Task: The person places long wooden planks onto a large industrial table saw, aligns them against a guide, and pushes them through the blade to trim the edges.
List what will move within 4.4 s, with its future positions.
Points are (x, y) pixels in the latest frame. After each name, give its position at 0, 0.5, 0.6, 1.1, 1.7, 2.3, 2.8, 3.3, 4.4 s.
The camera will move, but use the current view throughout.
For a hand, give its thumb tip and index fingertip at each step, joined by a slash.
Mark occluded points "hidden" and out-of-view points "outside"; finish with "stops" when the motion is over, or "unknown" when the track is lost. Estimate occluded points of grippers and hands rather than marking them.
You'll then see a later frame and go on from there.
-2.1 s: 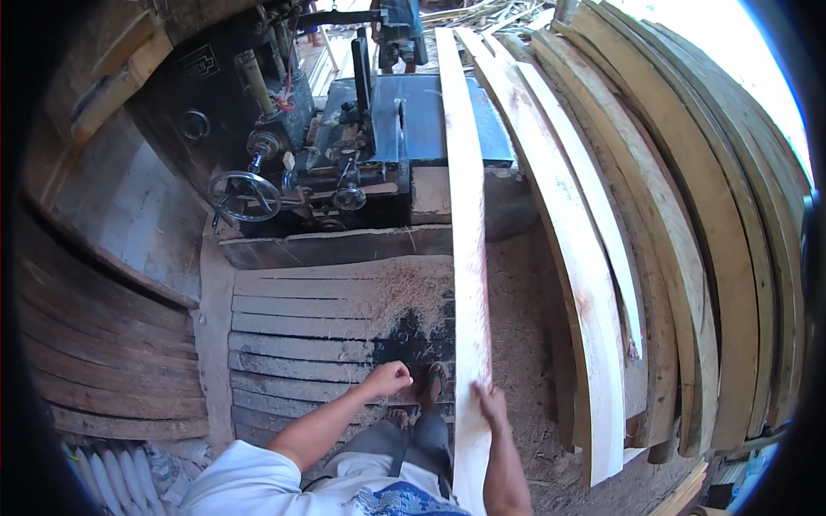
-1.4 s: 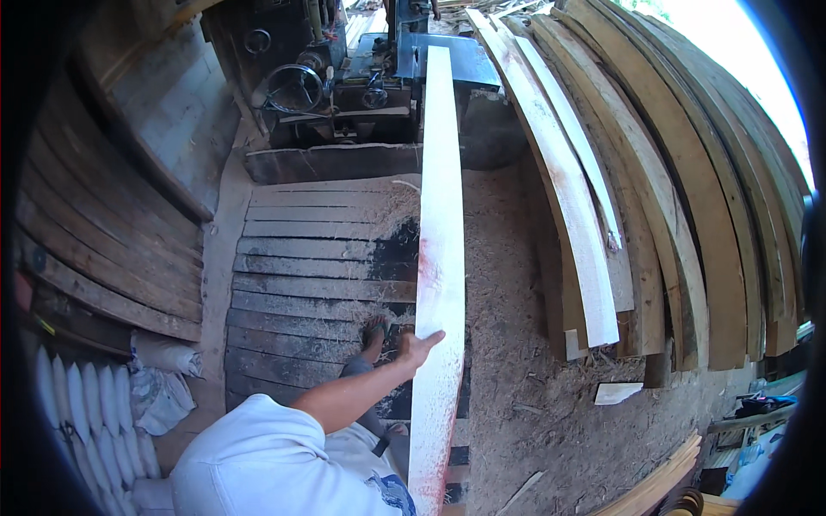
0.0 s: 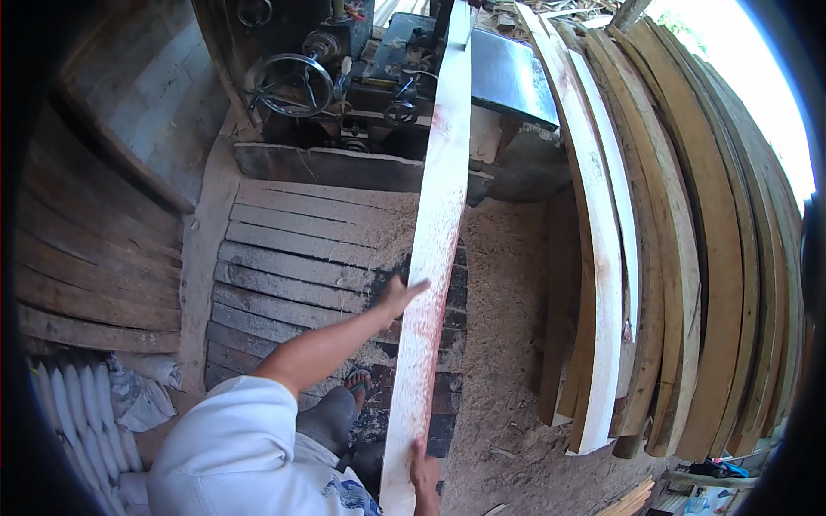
pale plank with reddish edge: (441, 206) (456, 141) (456, 145) (461, 105) (474, 56) (474, 56) (474, 56) (474, 56) (512, 147)
black saw guide fence with knob: (419, 64) (419, 64) (419, 64) (419, 64) (419, 64) (419, 64) (419, 64) (440, 82) (447, 65)
left hand: (440, 292)/(428, 293) (417, 297)/(416, 312) (428, 255)/(427, 273) (425, 198)/(433, 218) (445, 112)/(436, 115) (410, 110)/(406, 113) (420, 139)/(416, 144) (408, 129)/(408, 134) (440, 112)/(429, 102)
right hand: (421, 441)/(420, 462) (444, 312)/(447, 305) (440, 368)/(445, 355) (463, 229)/(470, 227) (480, 117)/(477, 130) (460, 253)/(451, 263) (509, 210)/(504, 214) (522, 137)/(546, 137) (524, 190)/(505, 203)

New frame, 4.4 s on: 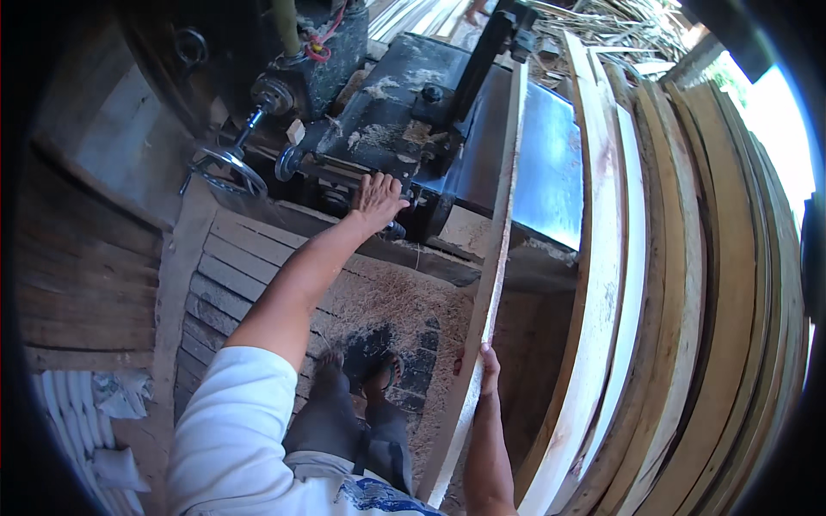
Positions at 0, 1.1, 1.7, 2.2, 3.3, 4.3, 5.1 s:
pale plank with reddish edge: (492, 277) (363, 505) outside (349, 485) hidden (442, 252) (461, 178)
left hand: (408, 204)/(394, 188) outside outside outside/(342, 514) (352, 400)/(373, 421) (385, 345)/(404, 372) (413, 277)/(433, 303)

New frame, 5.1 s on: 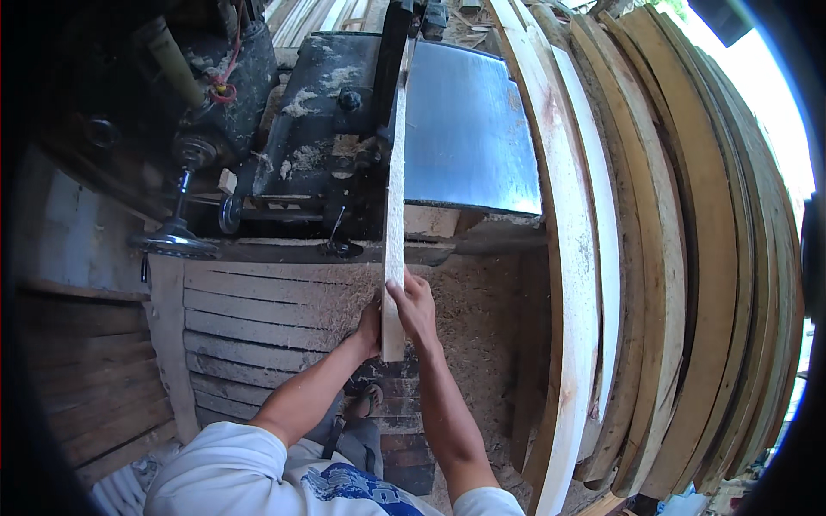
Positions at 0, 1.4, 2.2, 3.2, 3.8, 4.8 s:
pale plank with reddish edge: (396, 181) (462, 40) hidden hidden hidden hidden
wide thick plank with brown knots: (574, 232) (574, 232) (570, 359) (566, 336) (573, 343) (492, 237)
left hand: (380, 289)/(407, 308) (367, 385)/(350, 383) (464, 427)/(448, 418) (447, 475)/(431, 474) (440, 478)/(428, 476) (356, 250)/(341, 243)
right hand: (393, 289)/(404, 268) (446, 478)/(440, 477) (532, 515)/(523, 509) (544, 491)/(528, 481) (551, 495)/(535, 484) (544, 499)/(544, 503)

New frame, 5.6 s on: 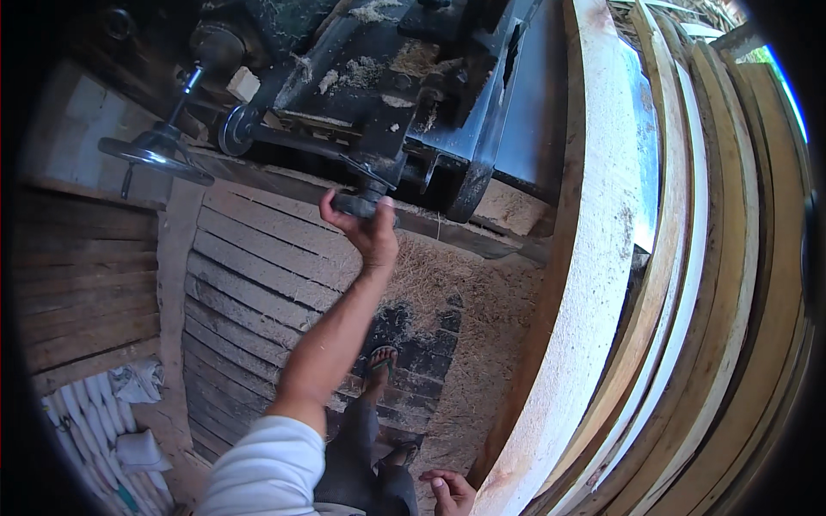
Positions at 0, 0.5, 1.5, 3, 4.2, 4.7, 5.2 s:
wide thick plank with brown knots: (601, 232) (601, 232) (601, 232) (601, 232) (601, 232) (601, 232) (431, 507)
black saw guide fence with knob: (419, 84) (382, 77) (330, 104) (347, 78) (375, 87) (288, 261) (288, 261)
left hand: (369, 197)/(350, 186) (330, 172)/(340, 178) (325, 169)/(319, 179) (316, 170)/(318, 177) (327, 148)/(329, 119) (378, 479)/(372, 471) outside
right hand: (432, 478)/(429, 473) (475, 229)/(462, 227) (350, 181)/(337, 187) (320, 196)/(345, 203) (324, 241)/(360, 230) outside outside

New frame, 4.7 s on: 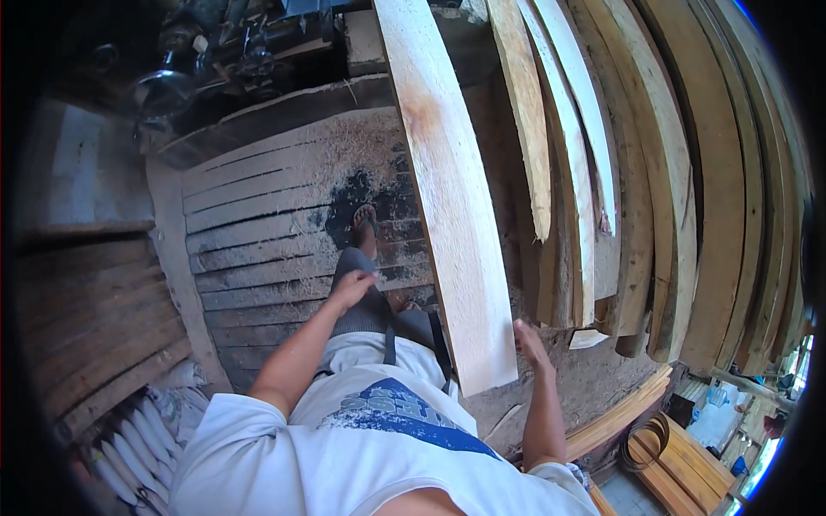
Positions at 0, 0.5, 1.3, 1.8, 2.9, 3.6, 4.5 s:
wide thick plank with brown knots: (436, 129) (384, 147) (433, 417) outside (442, 486) (428, 455) (411, 385)
left hand: (376, 273)/(373, 279) (413, 359)/(412, 346) (442, 508)/(447, 489) outside outside outside/(444, 513) (440, 499)/(436, 489)
right hand: (515, 316)/(512, 318) (442, 352)/(440, 339) (472, 501)/(472, 486) outside outside/(465, 506) (459, 503)/(460, 488) (451, 465)/(451, 446)

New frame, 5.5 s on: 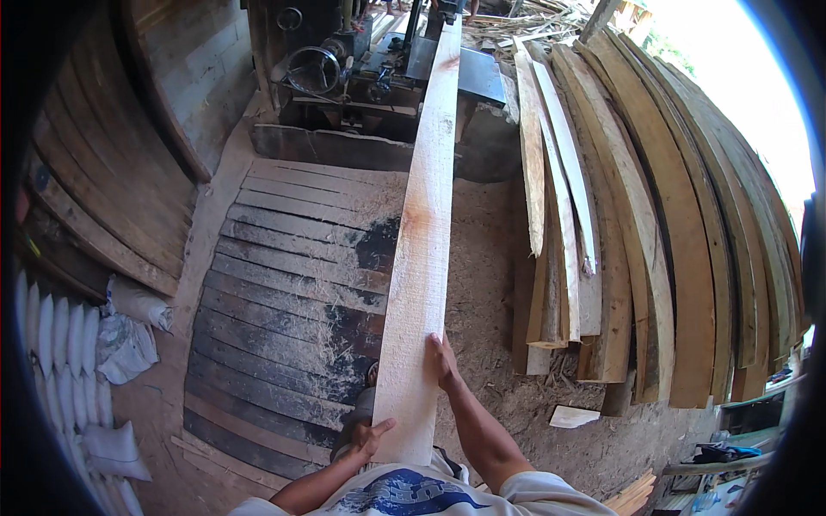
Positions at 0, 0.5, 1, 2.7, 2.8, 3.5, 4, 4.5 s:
wide thick plank with brown knots: (426, 213) (432, 167) (436, 130) (444, 77) (445, 75) (448, 66) (447, 56) (451, 58)
left hand: (393, 423)/(390, 421) (404, 351)/(400, 350) (414, 280)/(408, 287) (436, 123)/(431, 136) (436, 121)/(431, 133) (439, 100)/(422, 111) (438, 82)/(417, 91) (430, 95)/(419, 101)
right hand: (433, 335)/(436, 324) (440, 267)/(443, 263) (446, 210)/(448, 212) (456, 117)/(455, 120) (456, 119)/(455, 121) (458, 115)/(458, 115) (458, 98)/(456, 99) (461, 88)/(460, 88)

